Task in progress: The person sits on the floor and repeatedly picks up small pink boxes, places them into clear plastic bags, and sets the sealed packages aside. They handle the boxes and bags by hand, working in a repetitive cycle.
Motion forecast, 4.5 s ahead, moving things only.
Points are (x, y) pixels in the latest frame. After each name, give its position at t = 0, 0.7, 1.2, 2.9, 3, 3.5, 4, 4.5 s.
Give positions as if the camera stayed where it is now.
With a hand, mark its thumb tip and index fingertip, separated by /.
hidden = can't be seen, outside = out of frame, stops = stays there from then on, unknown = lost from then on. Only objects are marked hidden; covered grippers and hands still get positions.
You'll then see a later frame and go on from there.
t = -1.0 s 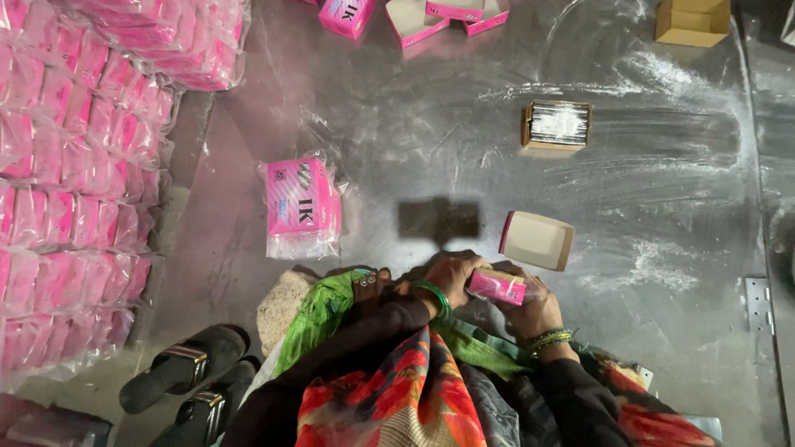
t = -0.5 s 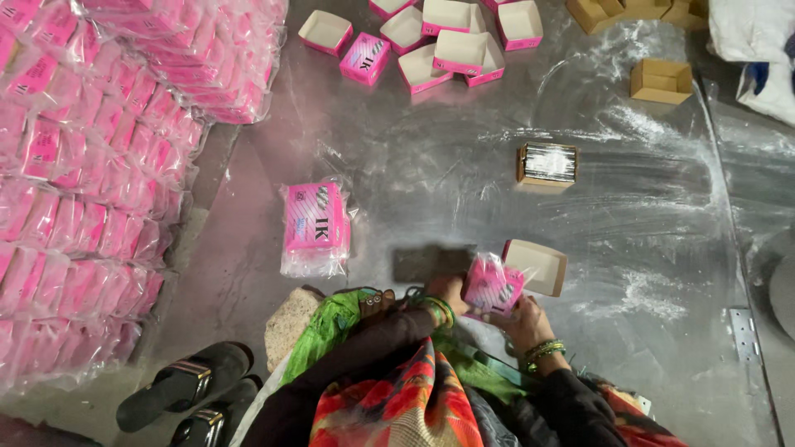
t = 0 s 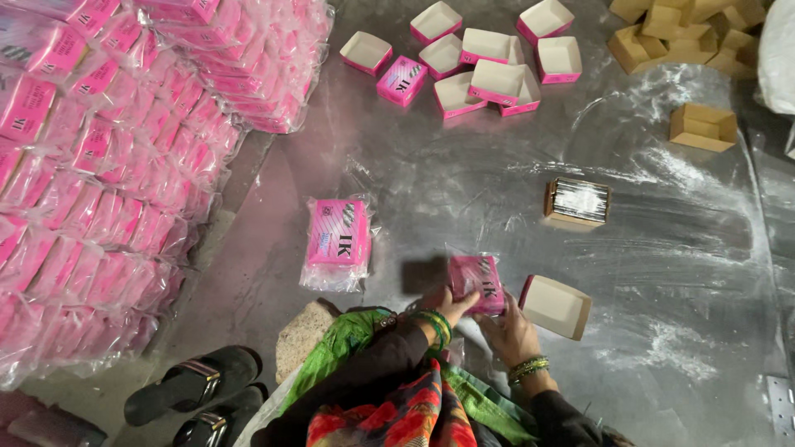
pink box in clear plastic bag: (476, 283) (457, 279) (452, 280) hidden hidden hidden hidden hidden
pink box in clear plastic bag: (337, 235) (337, 235) (337, 235) (337, 235) (337, 235) (334, 236) (351, 236) (269, 163)
left hand: (477, 297)/(457, 289) (467, 324)/(459, 320) (464, 309)/(464, 269) (249, 73)/(175, 13) (284, 141)/(225, 97) (341, 242)/(339, 223) (345, 238)/(350, 236) (271, 171)/(267, 201)
right hand: (482, 317)/(504, 294) (484, 310)/(490, 317) (475, 336)/(476, 332) (494, 325)/(496, 321) (497, 326)/(500, 322) (483, 326)/(486, 312) (362, 272)/(364, 257) (310, 200)/(314, 178)

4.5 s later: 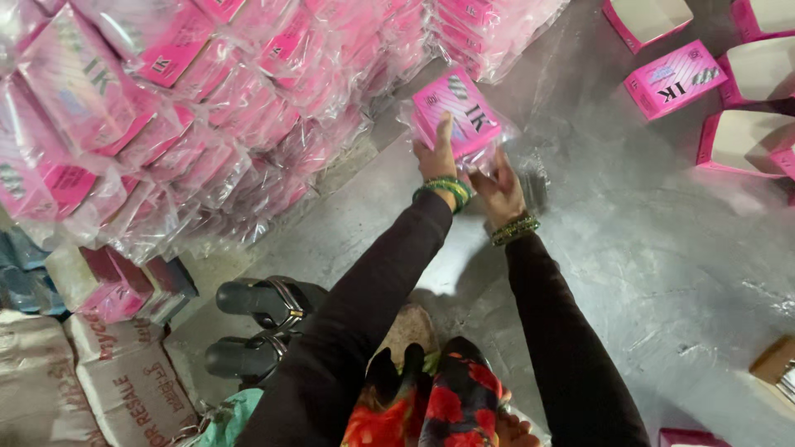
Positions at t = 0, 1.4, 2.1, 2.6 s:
pink box in clear plastic bag: (455, 114) (426, 46) (448, 37) (448, 37)
left hand: (445, 114)/(418, 135) (381, 79)/(408, 92) (433, 95)/(410, 78) (532, 313)/(551, 277)
right hand: (469, 168)/(484, 139) (597, 366)/(591, 342) (677, 343)/(722, 308) (723, 416)/(783, 368)

